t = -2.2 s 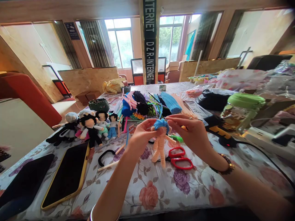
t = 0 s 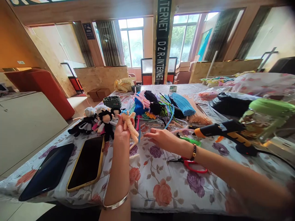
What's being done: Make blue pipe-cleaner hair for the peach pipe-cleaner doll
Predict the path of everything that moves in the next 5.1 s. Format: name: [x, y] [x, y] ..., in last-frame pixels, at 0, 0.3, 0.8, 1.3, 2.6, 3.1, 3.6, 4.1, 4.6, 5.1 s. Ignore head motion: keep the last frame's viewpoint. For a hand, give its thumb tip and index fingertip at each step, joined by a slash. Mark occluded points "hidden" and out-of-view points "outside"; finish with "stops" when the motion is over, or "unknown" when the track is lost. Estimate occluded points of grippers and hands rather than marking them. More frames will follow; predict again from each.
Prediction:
peach pipe-cleaner doll with blue hair: [130, 125] [131, 125] [134, 124] [146, 127] [152, 130] [154, 128] [155, 128] [164, 132] stops
short light-blue pipe cleaner: [140, 134] [140, 134] [148, 125] [168, 121] [182, 122] [180, 116] [180, 118] [178, 122] [176, 125] [174, 126]
left hand: [119, 116]/[123, 114] [121, 115]/[125, 115] [123, 114]/[127, 114] [145, 110]/[150, 112] [154, 113]/[164, 115] [153, 110]/[162, 112] [154, 109]/[163, 110] [166, 113]/[170, 118] [169, 115]/[167, 119] [171, 117]/[169, 121]
right hand: [151, 139]/[144, 137] [149, 138]/[142, 139] [151, 133]/[148, 133] [178, 123]/[176, 122] [197, 116]/[194, 119] [193, 117]/[193, 119] [188, 122]/[188, 121] [186, 123]/[184, 124] [180, 127]/[177, 126] [178, 130]/[177, 132]

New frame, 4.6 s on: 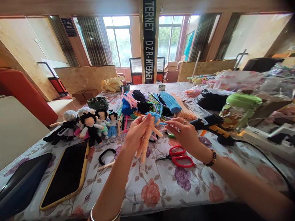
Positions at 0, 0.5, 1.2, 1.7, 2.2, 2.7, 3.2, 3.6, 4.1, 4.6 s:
peach pipe-cleaner doll with blue hair: [148, 133] [149, 134] [150, 133] [156, 135] [158, 135] [158, 134] [159, 134] [162, 137] [164, 139] [164, 140]
short light-blue pipe cleaner: [161, 124] [161, 125] [159, 123] [153, 118] [155, 118] [153, 118] [164, 109] [177, 104] [174, 107] [184, 105]
left hand: [153, 115]/[153, 119] [156, 116]/[155, 120] [155, 115]/[157, 122] [162, 119]/[161, 124] [165, 121]/[165, 124] [163, 120]/[164, 122] [166, 122]/[165, 120] [171, 129]/[169, 123] [174, 133]/[172, 126] [174, 135]/[173, 127]
right hand: [166, 126]/[164, 125] [165, 129]/[164, 130] [163, 131]/[162, 135] [165, 131]/[164, 133] [169, 129]/[168, 135] [166, 130]/[166, 135] [169, 127]/[169, 127] [177, 115]/[177, 115] [175, 120]/[175, 116] [177, 118]/[185, 94]

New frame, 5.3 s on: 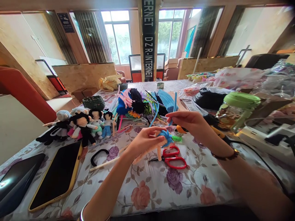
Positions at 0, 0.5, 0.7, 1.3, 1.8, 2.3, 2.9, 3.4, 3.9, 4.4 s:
short light-blue pipe cleaner: [175, 108] [170, 115] [167, 117] [165, 118] [166, 117] [166, 116] [169, 115] [168, 115] [167, 116] [166, 117]
left hand: [168, 138]/[169, 131] [166, 140]/[167, 131] [166, 141]/[167, 131] [166, 141]/[167, 138] [167, 142]/[168, 136] [170, 142]/[167, 132] [169, 142]/[167, 133] [170, 141]/[166, 134] stops
right hand: [171, 120]/[166, 117] [168, 127]/[163, 122] [168, 130]/[160, 124] [167, 135]/[158, 127] [166, 134]/[158, 127] [165, 134]/[158, 126] [166, 133]/[160, 124] [164, 133]/[160, 127] [164, 135]/[158, 126] [165, 127]/[159, 124]

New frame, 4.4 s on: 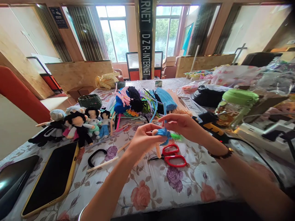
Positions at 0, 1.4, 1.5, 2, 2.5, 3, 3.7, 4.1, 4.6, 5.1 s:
peach pipe-cleaner doll with blue hair: [157, 139] [156, 136] [156, 136] [158, 138] [158, 139] [158, 147] [158, 150] stops
short light-blue pipe cleaner: [165, 115] [166, 127] [166, 127] [169, 122] [169, 120] [167, 117] [167, 115] [166, 114] [164, 117] [162, 118]
left hand: [168, 138]/[164, 131] [166, 136]/[160, 128] [166, 136]/[160, 127] [167, 138]/[161, 128] [167, 138]/[160, 129] [170, 139]/[166, 130] [170, 145]/[171, 139] [170, 144]/[172, 135] [172, 148]/[172, 137] [171, 146]/[170, 137]
right hand: [165, 125]/[158, 123] [172, 128]/[165, 129] [172, 127]/[165, 129] [171, 124]/[165, 128] [168, 124]/[165, 128] [173, 124]/[167, 127] [174, 135]/[165, 135] [172, 134]/[166, 133] [172, 137]/[166, 136] [171, 137]/[164, 136]

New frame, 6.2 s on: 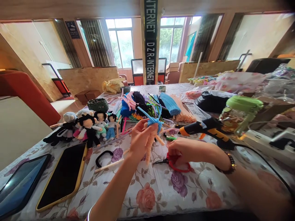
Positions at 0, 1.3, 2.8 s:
short light-blue pipe cleaner: [145, 114] [151, 116] [153, 120]
red-handled scissors: [174, 161] [180, 137] [177, 139]
left hand: [157, 124]/[152, 122] [159, 130]/[155, 127] [159, 135]/[156, 130]
right hand: [179, 163]/[178, 161] [172, 142]/[177, 138] [170, 145]/[176, 144]

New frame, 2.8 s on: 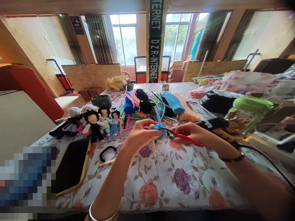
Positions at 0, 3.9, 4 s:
peach pipe-cleaner doll with blue hair: [152, 136] [154, 148] [156, 149]
red-handled scissors: [183, 137] [169, 161] [169, 161]

